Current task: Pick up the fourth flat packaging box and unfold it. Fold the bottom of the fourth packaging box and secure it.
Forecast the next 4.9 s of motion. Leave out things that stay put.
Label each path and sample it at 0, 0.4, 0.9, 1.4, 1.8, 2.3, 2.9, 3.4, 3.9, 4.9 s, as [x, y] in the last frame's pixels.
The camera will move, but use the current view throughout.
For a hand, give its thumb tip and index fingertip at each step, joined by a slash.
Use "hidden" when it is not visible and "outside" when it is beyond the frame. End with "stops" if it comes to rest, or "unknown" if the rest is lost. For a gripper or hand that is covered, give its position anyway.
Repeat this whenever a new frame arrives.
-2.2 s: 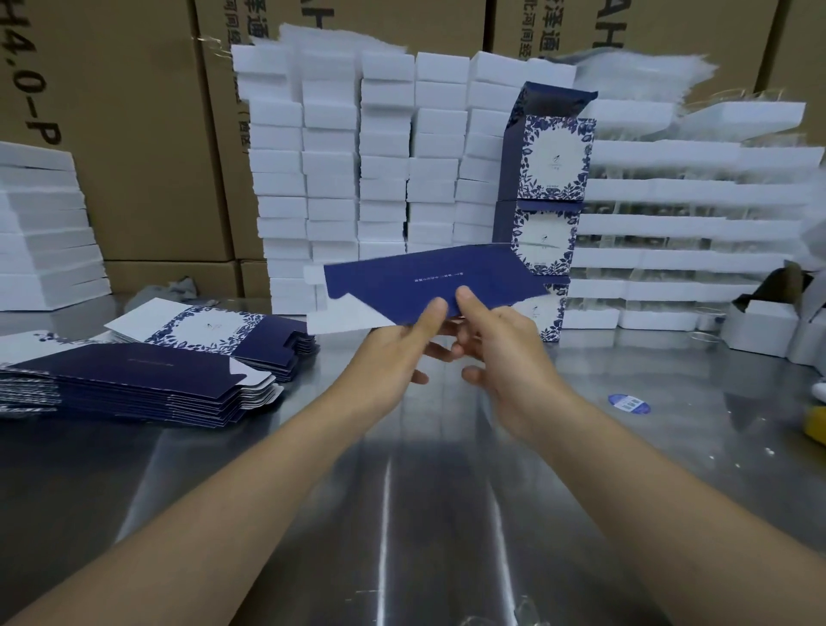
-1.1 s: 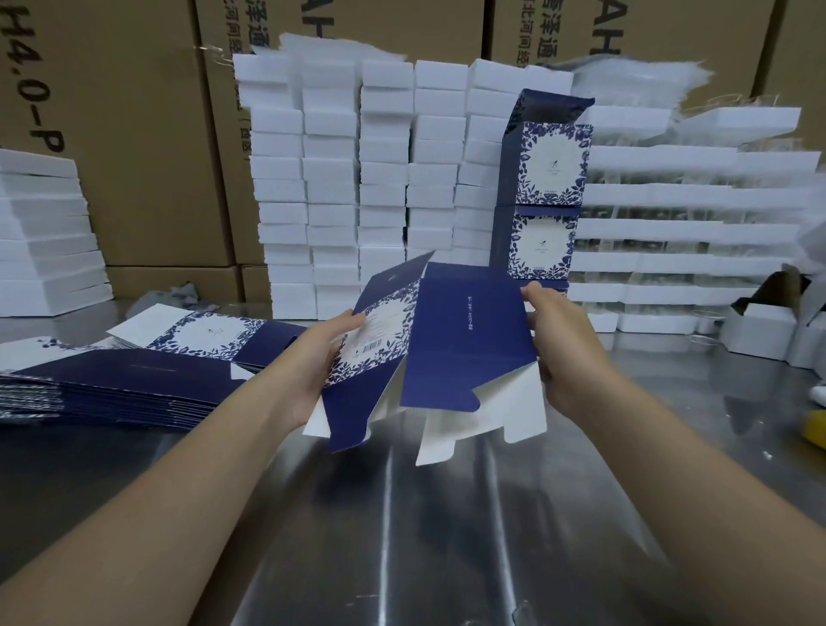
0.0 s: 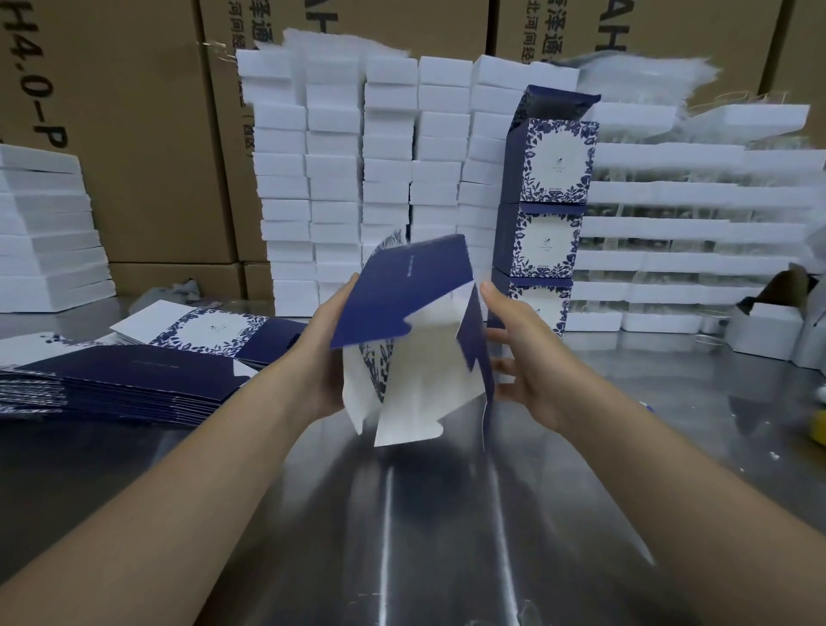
navy floral packaging box: [413, 333] [430, 284] [431, 300] [425, 300] [425, 299] [452, 313] [437, 300] [454, 287] [472, 275] [457, 279]
left hand: [372, 286]/[402, 306] [324, 258]/[359, 278] [355, 270]/[351, 209] [363, 309]/[365, 256] [392, 290]/[348, 244] [415, 310]/[397, 248] [394, 292]/[360, 236] [396, 292]/[379, 232] [437, 323]/[449, 340] [435, 337]/[447, 384]
right hand: [483, 277]/[469, 304] [486, 287]/[477, 303] [472, 320]/[487, 230] [477, 314]/[487, 261] [469, 308]/[510, 271] [498, 270]/[481, 309] [451, 305]/[455, 336] [457, 312]/[432, 363] [472, 321]/[451, 350] [435, 344]/[441, 365]

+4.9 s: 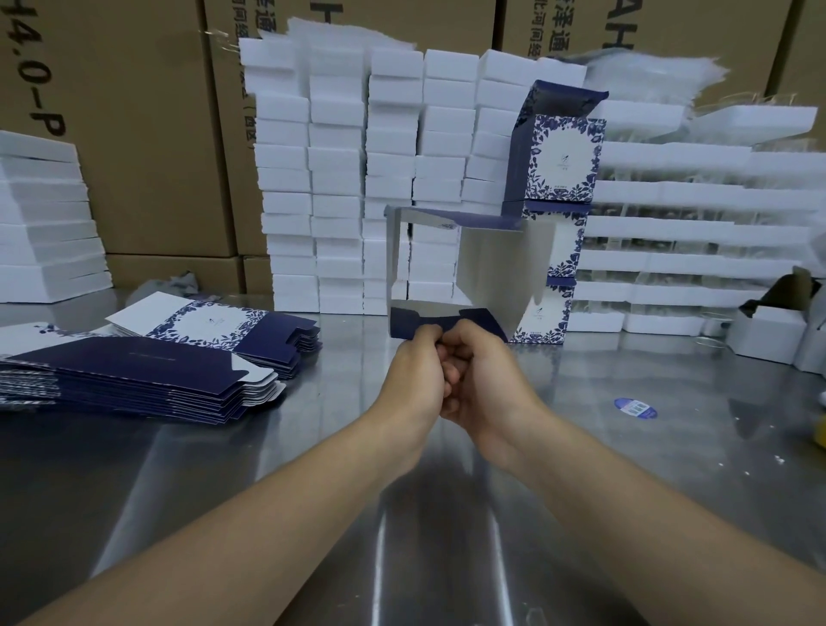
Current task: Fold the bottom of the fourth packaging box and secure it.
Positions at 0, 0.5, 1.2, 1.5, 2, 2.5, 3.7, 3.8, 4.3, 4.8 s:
navy floral packaging box: [462, 274] [471, 277] [462, 275] [449, 274] [443, 271] [448, 277] [440, 267] [449, 262] [464, 274] [466, 274]
left hand: [438, 333]/[451, 381] [435, 342]/[459, 364] [432, 340]/[438, 358] [443, 335]/[445, 358] [434, 335]/[442, 355] [414, 331]/[428, 348] [430, 333]/[438, 358] [430, 332]/[439, 357] [413, 331]/[423, 350] [425, 333]/[436, 355]
right hand: [438, 341]/[444, 361] [453, 340]/[448, 357] [448, 340]/[452, 356] [446, 341]/[451, 357] [457, 340]/[463, 354] [473, 339]/[474, 351] [456, 334]/[462, 352] [451, 337]/[455, 354] [479, 336]/[475, 348] [460, 336]/[456, 353]

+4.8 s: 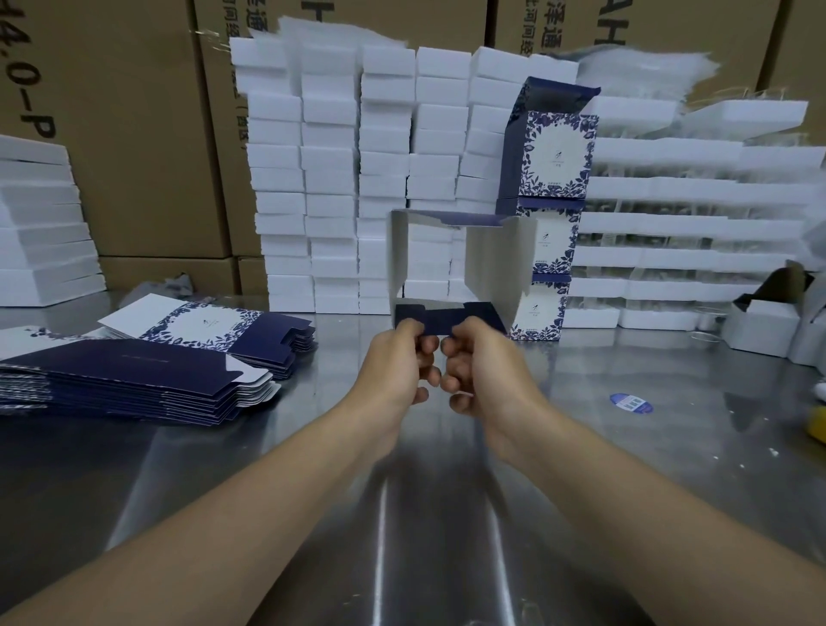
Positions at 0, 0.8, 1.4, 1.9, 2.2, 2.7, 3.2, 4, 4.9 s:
navy floral packaging box: [460, 271] [440, 272] [407, 296] [422, 286] [435, 291] [488, 263] [486, 262] [477, 261] [456, 259]
left hand: [419, 330]/[430, 353] [404, 328]/[421, 353] [381, 338]/[394, 359] [395, 333]/[402, 355] [399, 323]/[406, 353] [448, 332]/[445, 358] [453, 321]/[448, 347] [445, 328]/[434, 352] [424, 328]/[429, 353]
right hand: [455, 333]/[451, 351] [466, 331]/[457, 346] [460, 293]/[474, 336] [484, 281]/[476, 331] [495, 288]/[475, 326] [516, 299]/[488, 325] [451, 326]/[461, 345] [453, 326]/[459, 345] [468, 327]/[471, 344]

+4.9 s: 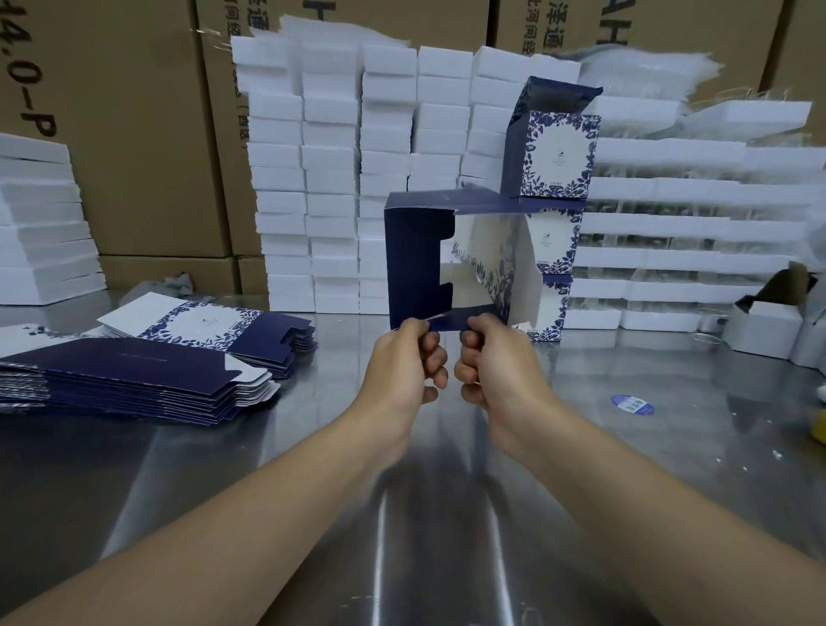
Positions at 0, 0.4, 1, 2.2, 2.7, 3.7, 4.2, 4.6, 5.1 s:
navy floral packaging box: [457, 258] [455, 266] [434, 269] [460, 340] [385, 293] [405, 261] [408, 264] [398, 270] [424, 276]
left hand: [424, 328]/[429, 353] [419, 325]/[425, 351] [426, 343]/[416, 330] [437, 316]/[415, 282] [358, 311]/[356, 313] [391, 288]/[399, 307] [430, 315]/[419, 344] [447, 322]/[442, 356] [435, 326]/[424, 355]
right hand: [468, 327]/[471, 344] [477, 328]/[482, 341] [498, 312]/[504, 332] [490, 270]/[500, 311] [396, 337]/[436, 373] [446, 328]/[438, 355] [444, 328]/[440, 352] [444, 331]/[446, 355] [467, 338]/[469, 354]

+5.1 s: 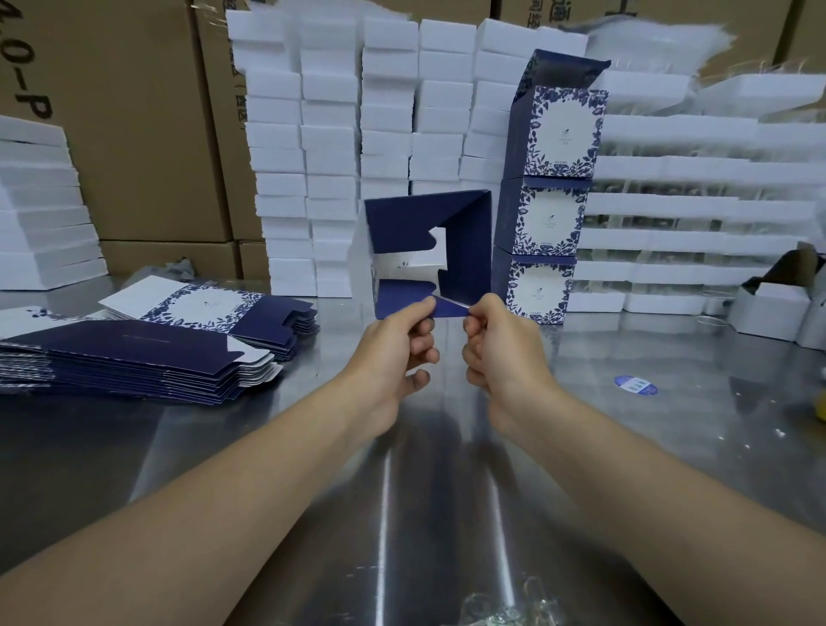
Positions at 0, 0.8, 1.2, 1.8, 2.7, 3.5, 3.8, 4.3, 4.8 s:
navy floral packaging box: [426, 254] [453, 245] [462, 236] [454, 241] [439, 274] [449, 268] [446, 263] [459, 270] [437, 272]
left hand: [438, 305]/[427, 334] [423, 303]/[418, 327] [436, 301]/[427, 331] [418, 302]/[436, 338] [397, 312]/[373, 240] [446, 313]/[434, 273] [437, 294]/[426, 270] [442, 289]/[429, 253] [407, 293]/[391, 283]
right hand: [469, 317]/[472, 333] [457, 313]/[461, 331] [447, 314]/[452, 333] [441, 316]/[449, 340] [498, 288]/[495, 272] [453, 319]/[474, 257] [451, 300]/[507, 226] [473, 272]/[507, 253] [444, 295]/[470, 310]

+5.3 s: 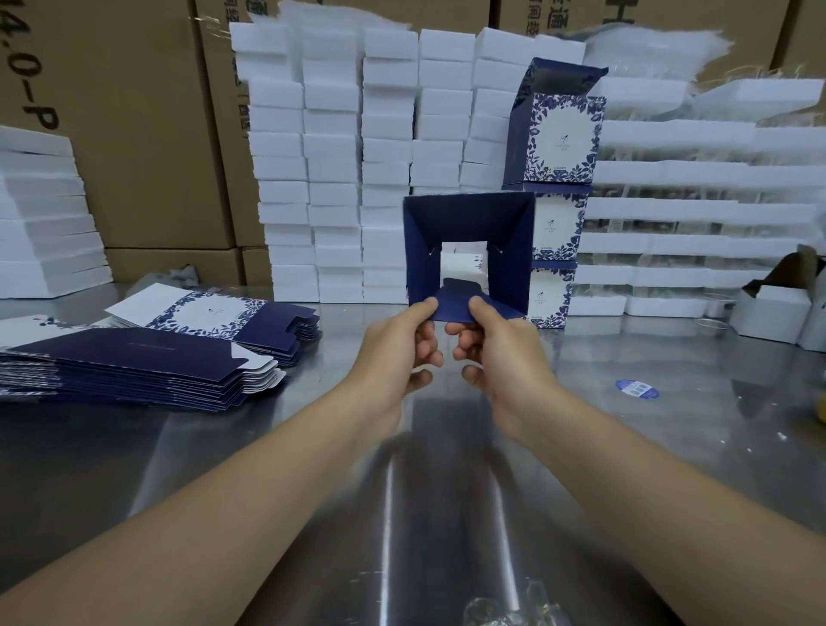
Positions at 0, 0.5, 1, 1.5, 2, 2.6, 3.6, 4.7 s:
navy floral packaging box: [467, 257] [468, 244] [450, 256] [433, 272] [451, 284] [450, 299] stops
left hand: [437, 303]/[433, 332] [446, 309]/[443, 342] [427, 308]/[419, 340] [419, 329]/[415, 353] [417, 341]/[424, 355] [414, 317]/[406, 295] [441, 316]/[421, 297] [437, 317]/[418, 293]
right hand: [470, 303]/[445, 331] [443, 317]/[454, 339] [462, 319]/[463, 337] [467, 331]/[474, 348] [468, 320]/[465, 316] [480, 319]/[470, 340] [459, 314]/[473, 308] [463, 317]/[464, 310]

